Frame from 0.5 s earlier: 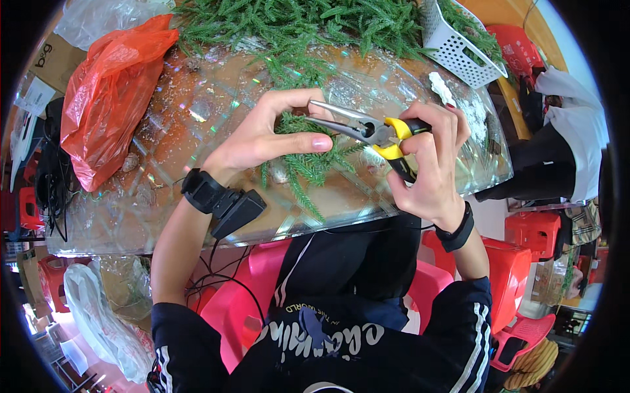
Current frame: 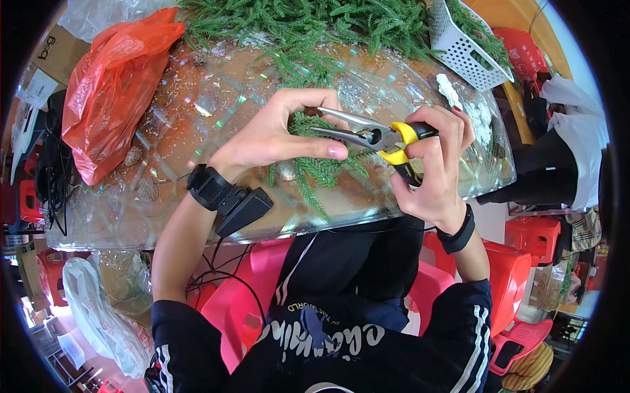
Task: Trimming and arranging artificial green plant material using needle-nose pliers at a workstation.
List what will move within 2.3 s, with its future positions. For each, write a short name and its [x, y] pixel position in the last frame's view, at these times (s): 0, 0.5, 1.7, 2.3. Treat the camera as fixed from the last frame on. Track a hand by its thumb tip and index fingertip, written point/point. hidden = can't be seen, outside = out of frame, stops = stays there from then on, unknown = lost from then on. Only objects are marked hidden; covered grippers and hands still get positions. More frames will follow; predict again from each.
yellow and black needle-nose pliers: [386, 139] [388, 144] [385, 154] [372, 128]
green artificial pine sprig: [317, 160] [317, 166] [308, 173] [296, 158]
left hand: [346, 156]/[324, 134] [346, 167]/[322, 139] [345, 173]/[327, 146] [336, 137]/[321, 130]
right hand: [406, 165]/[414, 154] [398, 169]/[410, 155] [390, 161]/[415, 167] [389, 151]/[411, 154]

